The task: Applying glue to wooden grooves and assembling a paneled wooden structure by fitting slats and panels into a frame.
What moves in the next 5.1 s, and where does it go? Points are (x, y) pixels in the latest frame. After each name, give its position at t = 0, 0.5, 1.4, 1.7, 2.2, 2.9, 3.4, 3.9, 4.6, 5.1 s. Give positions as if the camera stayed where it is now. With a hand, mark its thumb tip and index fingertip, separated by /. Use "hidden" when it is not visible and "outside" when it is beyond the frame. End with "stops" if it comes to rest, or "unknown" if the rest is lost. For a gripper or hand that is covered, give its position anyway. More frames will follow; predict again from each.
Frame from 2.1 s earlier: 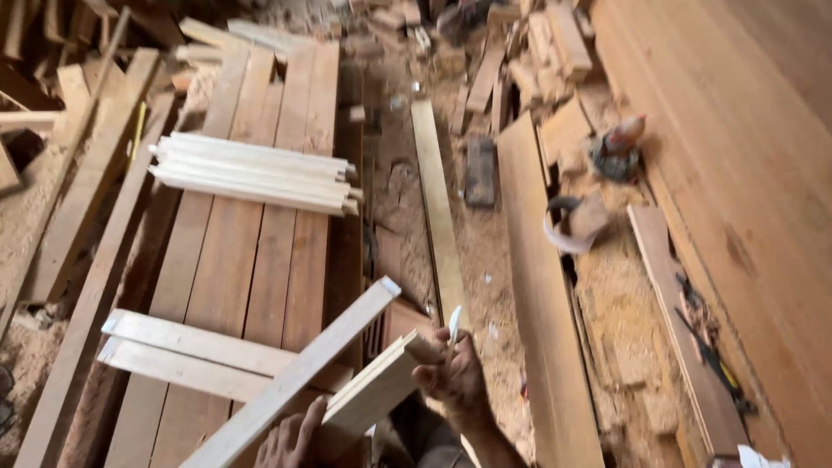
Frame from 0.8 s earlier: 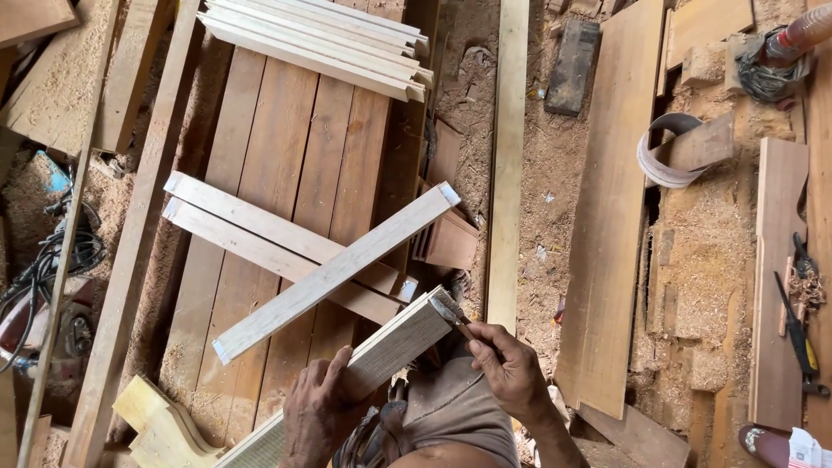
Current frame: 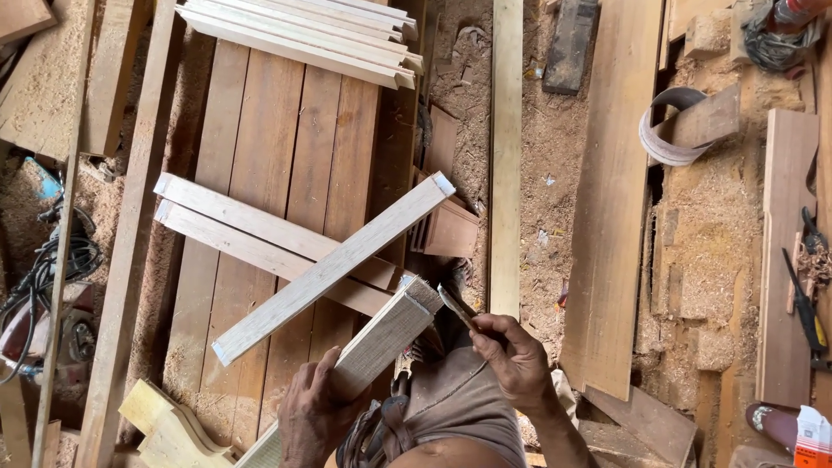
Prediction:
pale grooved wooden rail: (341, 381) (342, 382) (340, 386) (340, 386) (356, 409) (362, 421) (361, 424) (364, 420) (368, 422) (364, 416)
thin glue spreader stick: (460, 311) (456, 318) (451, 325) (445, 334) (466, 320) (444, 339) (442, 342) (444, 333) (459, 306) (449, 327)
left hand: (368, 394)/(338, 351) (368, 392)/(342, 351) (371, 396)/(339, 355) (367, 394)/(341, 356) (340, 402)/(373, 421) (349, 413)/(374, 427) (348, 413)/(381, 435) (353, 408)/(385, 437) (358, 410)/(386, 427) (355, 402)/(385, 433)
right hand: (479, 344)/(473, 323) (469, 340)/(465, 322) (470, 347)/(461, 329) (465, 355)/(453, 338) (490, 342)/(478, 325) (467, 354)/(457, 343) (474, 359)/(465, 347) (466, 347)/(460, 340) (477, 331)/(475, 317) (472, 346)/(466, 335)

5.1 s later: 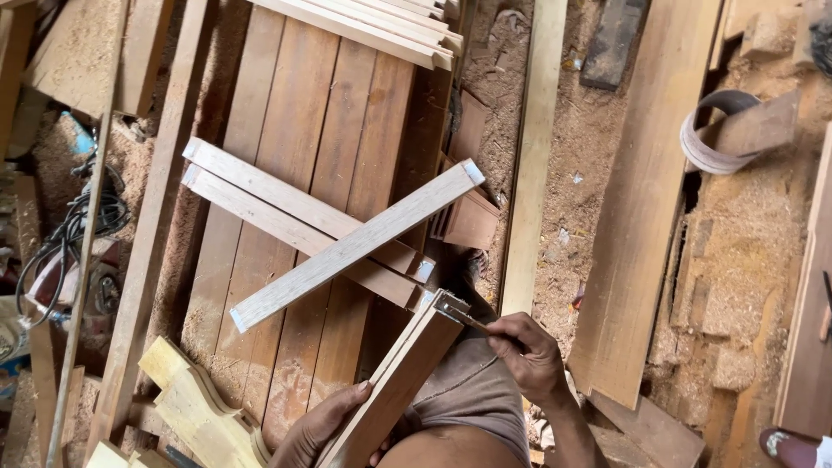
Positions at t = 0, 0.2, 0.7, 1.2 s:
pale grooved wooden rail: (378, 400) (371, 372) (360, 238) (349, 241)
thin glue spreader stick: (471, 320) (532, 286) (569, 296) (547, 270)
left hand: (371, 386)/(397, 419) (375, 357)/(391, 359) (416, 223)/(397, 193) (399, 247)/(372, 206)
right hand: (492, 341)/(487, 330) (534, 314)/(539, 300) (568, 317)/(574, 309) (543, 298)/(542, 285)

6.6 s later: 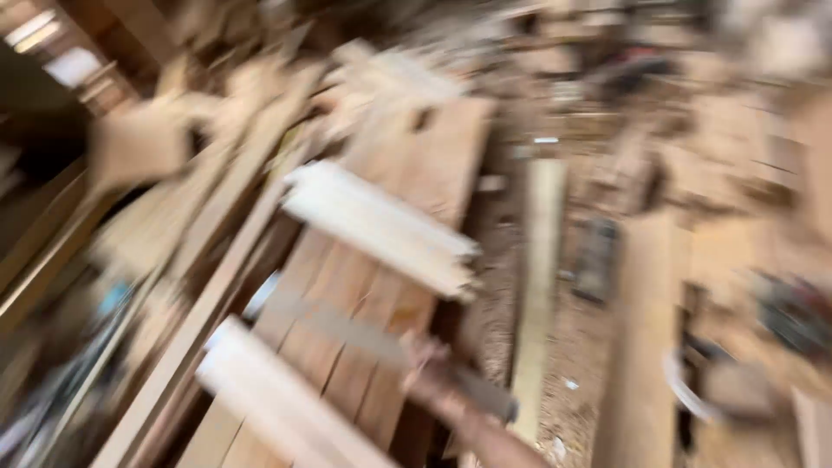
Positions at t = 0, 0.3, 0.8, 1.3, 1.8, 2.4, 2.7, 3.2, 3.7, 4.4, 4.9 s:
pale grooved wooden rail: (383, 347) (381, 307) (361, 314) stops
pinkish mortised wooden rail: (276, 426) (299, 448) (296, 449) (288, 457) (292, 451) (302, 450) (297, 452) (271, 459) (265, 466) outside outside
pinkish mortised wooden rail: (306, 406) (306, 406) (299, 414) (291, 425) (290, 409) (290, 409) (290, 409) (290, 409) (290, 409) (293, 413) (301, 376)
left hand: outside/(333, 467) outside outside outside outside (233, 405)/(227, 402) (195, 423)/(198, 430) (272, 462)/(251, 464) outside outside outside
right hand: (408, 368)/(406, 333) (386, 329)/(390, 289) (362, 460)/(371, 440) outside/(372, 467) outside outside outside outside outside outside/(364, 435) (368, 426)/(367, 397)

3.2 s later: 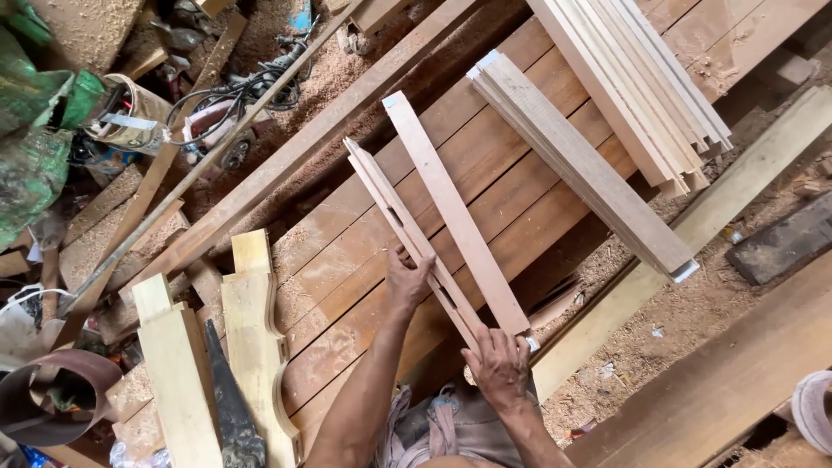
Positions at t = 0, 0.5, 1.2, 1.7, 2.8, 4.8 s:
pale grooved wooden rail: (586, 161) (586, 161) (586, 161) (586, 161) (586, 161) (577, 245)
pinkish mortised wooden rail: (419, 250) (411, 252) (411, 254) (429, 271) (433, 281) (428, 241)
pinkish mortised wooden rail: (458, 217) (458, 217) (454, 223) (479, 194) (484, 198) (484, 198)
left hand: (432, 252)/(405, 244) (398, 282)/(400, 283) (453, 298)/(407, 284) (467, 312)/(442, 296) (475, 325)/(459, 314) (479, 249)/(545, 231)
right hand: (464, 352)/(480, 329) (500, 354)/(513, 337) (482, 315)/(505, 277) (522, 272)/(532, 248) (481, 307)/(483, 310) (608, 301)/(603, 288)

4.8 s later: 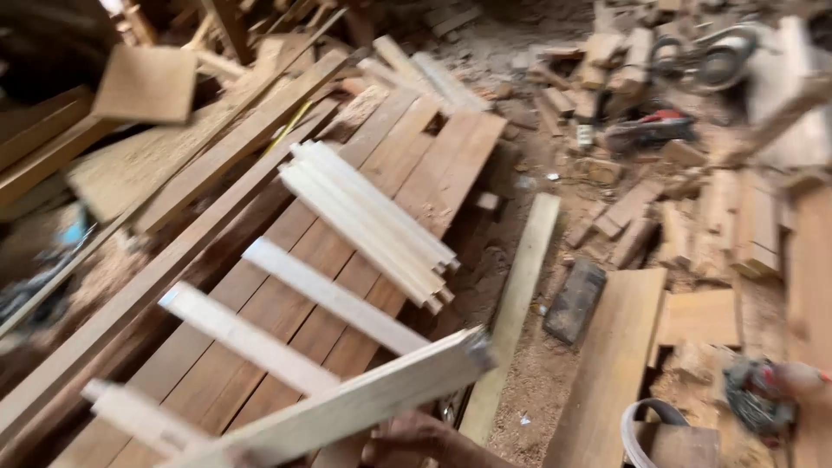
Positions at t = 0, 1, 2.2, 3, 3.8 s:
pale grooved wooden rail: (318, 416) (343, 391) (213, 389) (176, 385) (127, 315)
pinkish mortised wooden rail: (175, 436) (175, 436) outside outside outside
left hand: (239, 450)/(328, 393) (296, 447)/(303, 435) outside outside outside
right hand: (373, 457)/(369, 443) (350, 391)/(327, 365) outside/(81, 449) outside outside

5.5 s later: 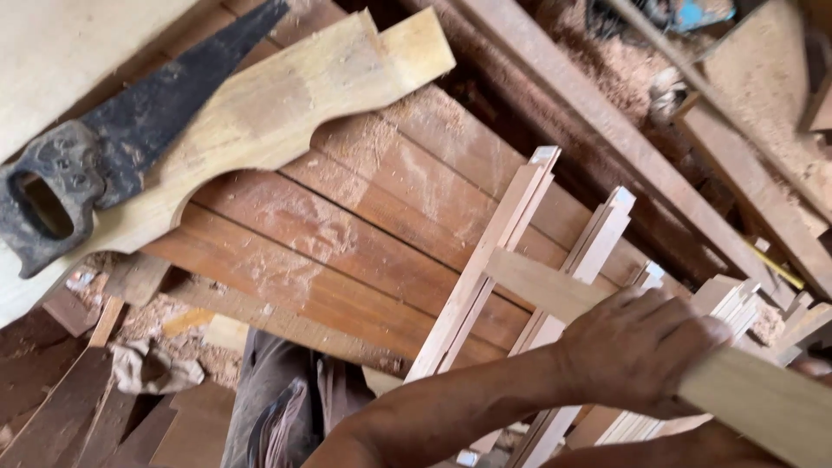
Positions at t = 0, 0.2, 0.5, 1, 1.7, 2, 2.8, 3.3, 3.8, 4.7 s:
pale grooved wooden rail: (657, 348) (664, 361) (669, 390) (685, 399) (748, 416) (735, 397) (732, 414) (589, 341) (590, 338) (548, 299)
pinkish mortised wooden rail: (468, 292) (468, 292) (468, 292) (468, 292) (467, 313) (465, 306) (470, 325) (416, 288) (408, 280) (384, 277)
pinkish mortised wooden rail: (553, 325) (553, 325) (553, 325) (553, 325) (553, 325) (553, 325) (553, 325) (553, 325) (553, 325) (521, 327)
left hand: (717, 417)/(718, 343) (706, 419)/(708, 344) (706, 424)/(697, 354) (701, 436)/(687, 359) (480, 295)/(495, 265) (476, 301)/(489, 269) (455, 399)/(434, 330) (425, 335)/(395, 290) (442, 282)/(424, 237) (445, 285)/(447, 244)

